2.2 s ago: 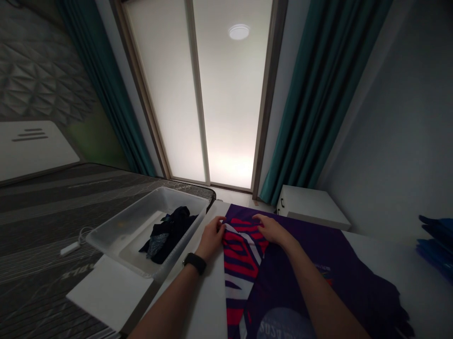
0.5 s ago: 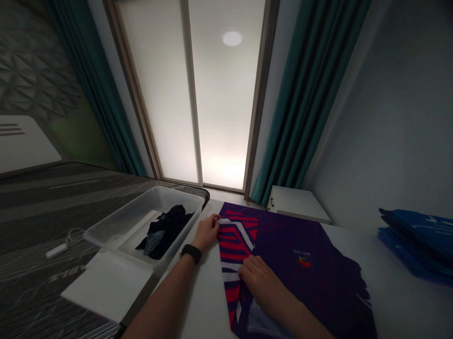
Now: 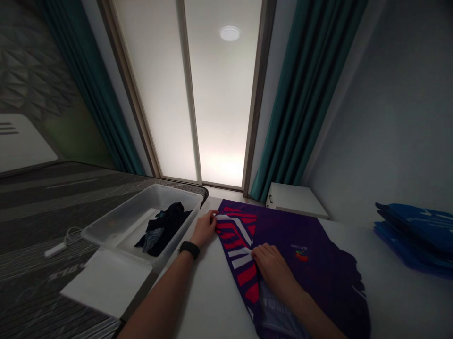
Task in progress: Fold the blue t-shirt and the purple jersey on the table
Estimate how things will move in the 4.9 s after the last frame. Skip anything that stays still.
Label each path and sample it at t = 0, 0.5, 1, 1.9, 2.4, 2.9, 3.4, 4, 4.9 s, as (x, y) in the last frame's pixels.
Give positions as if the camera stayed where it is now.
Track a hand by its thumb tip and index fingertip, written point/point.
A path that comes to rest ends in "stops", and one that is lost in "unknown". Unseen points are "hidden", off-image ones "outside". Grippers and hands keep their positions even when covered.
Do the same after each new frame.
right hand: (259, 255)/(252, 260) (253, 280)/(256, 296) (252, 314)/(256, 323) (260, 227)/(256, 228) (254, 214)/(254, 215) (253, 214)/(250, 210) (254, 217)/(249, 217) (232, 207)/(231, 206) (229, 202)/(224, 195)

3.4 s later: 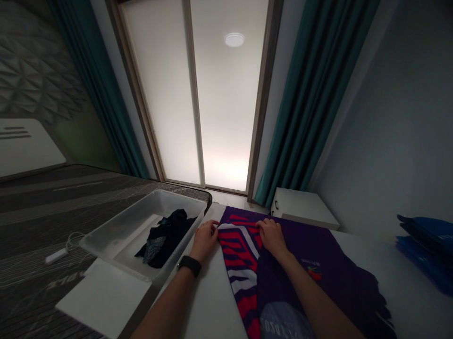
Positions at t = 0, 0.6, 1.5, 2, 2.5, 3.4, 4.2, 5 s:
purple jersey with red and white striped sleeve: (291, 275) (291, 275) (290, 272) (289, 271) (289, 272) (290, 290) (297, 299) (300, 306)
left hand: (216, 230)/(219, 226) (216, 231)/(219, 229) (215, 228)/(219, 223) (214, 230)/(219, 225) (215, 230)/(219, 225) (215, 241)/(219, 235) (218, 246)/(223, 237) (218, 245)/(222, 240)
right hand: (261, 227)/(256, 227) (238, 215)/(236, 214) (234, 210)/(229, 202) (239, 212)/(239, 206) (256, 219)/(255, 210) (264, 232)/(265, 222) (321, 261)/(326, 248) (265, 236)/(265, 234)

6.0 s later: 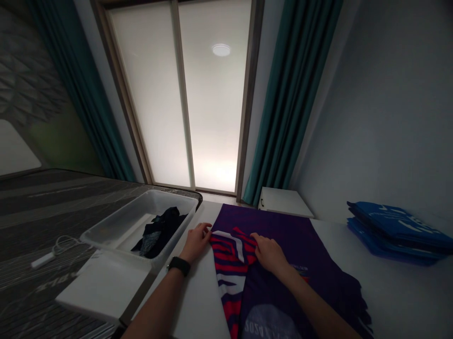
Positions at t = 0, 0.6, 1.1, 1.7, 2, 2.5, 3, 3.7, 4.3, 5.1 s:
left hand: (209, 232)/(213, 229) (233, 328)/(233, 316) (210, 290)/(211, 296) (214, 236)/(216, 234) (214, 235)/(217, 235) (213, 233)/(214, 235) (213, 237)/(215, 237) (209, 321)/(214, 317) (204, 296)/(203, 304) (205, 308)/(204, 313)
right hand: (259, 247)/(251, 237) (254, 237)/(245, 227) (257, 240)/(251, 232) (242, 227)/(240, 227) (238, 226)/(238, 222) (240, 230)/(238, 223) (251, 233)/(248, 222) (258, 240)/(254, 230) (256, 246)/(252, 241) (260, 248)/(251, 243)

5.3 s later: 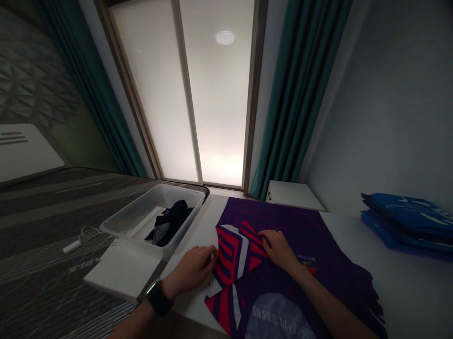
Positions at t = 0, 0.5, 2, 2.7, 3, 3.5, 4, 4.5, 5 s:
left hand: (214, 259)/(216, 262) (215, 224)/(221, 226) (216, 223)/(218, 228) (217, 229)/(218, 233) (228, 265)/(224, 268) (216, 291)/(215, 295) (202, 291)/(201, 298) (229, 268)/(234, 245) (224, 254)/(223, 232)
right hand: (265, 239)/(258, 237) (250, 221)/(245, 220) (250, 227)/(250, 219) (278, 237)/(270, 233) (271, 255)/(268, 238) unknown

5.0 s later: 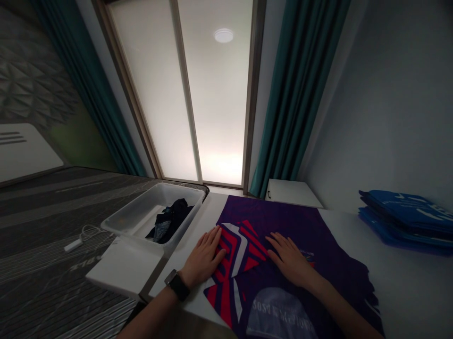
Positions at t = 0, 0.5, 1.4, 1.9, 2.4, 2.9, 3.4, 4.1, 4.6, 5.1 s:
purple jersey with red and white striped sleeve: (280, 258) (279, 257) (276, 259) (276, 259) (276, 259) (275, 260) (279, 262) (281, 264) (290, 265) (283, 261)
left hand: (224, 250)/(222, 229) (226, 248)/(226, 231) (236, 231)/(234, 217) (239, 224)/(236, 213) (286, 254)/(285, 234) (343, 268)/(349, 251) (340, 268)/(341, 255) (347, 270)/(342, 256) (340, 266)/(342, 256) unknown
right hand: (267, 251)/(264, 237) (236, 237)/(237, 223) (287, 241)/(290, 228) (300, 241)/(303, 228) (301, 251)/(294, 238) (377, 274)/(356, 254) (362, 268)/(352, 261) (379, 269)/(367, 255) (413, 265)/(402, 241) (358, 247)/(342, 234)

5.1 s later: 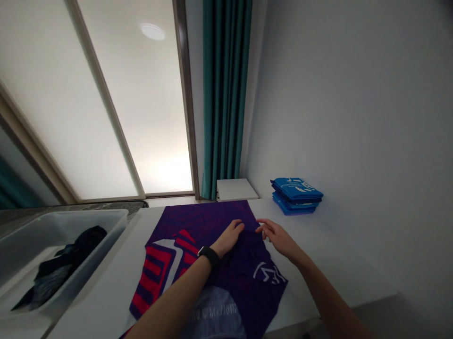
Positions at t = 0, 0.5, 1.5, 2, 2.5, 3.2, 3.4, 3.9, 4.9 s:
right hand: (263, 228)/(256, 221) (253, 234)/(250, 230) (264, 225)/(257, 225) (259, 233)/(259, 235) (260, 232)/(257, 232) (264, 238)/(259, 232) (265, 247)/(259, 240) (240, 254)/(229, 253) (238, 232)/(236, 226)

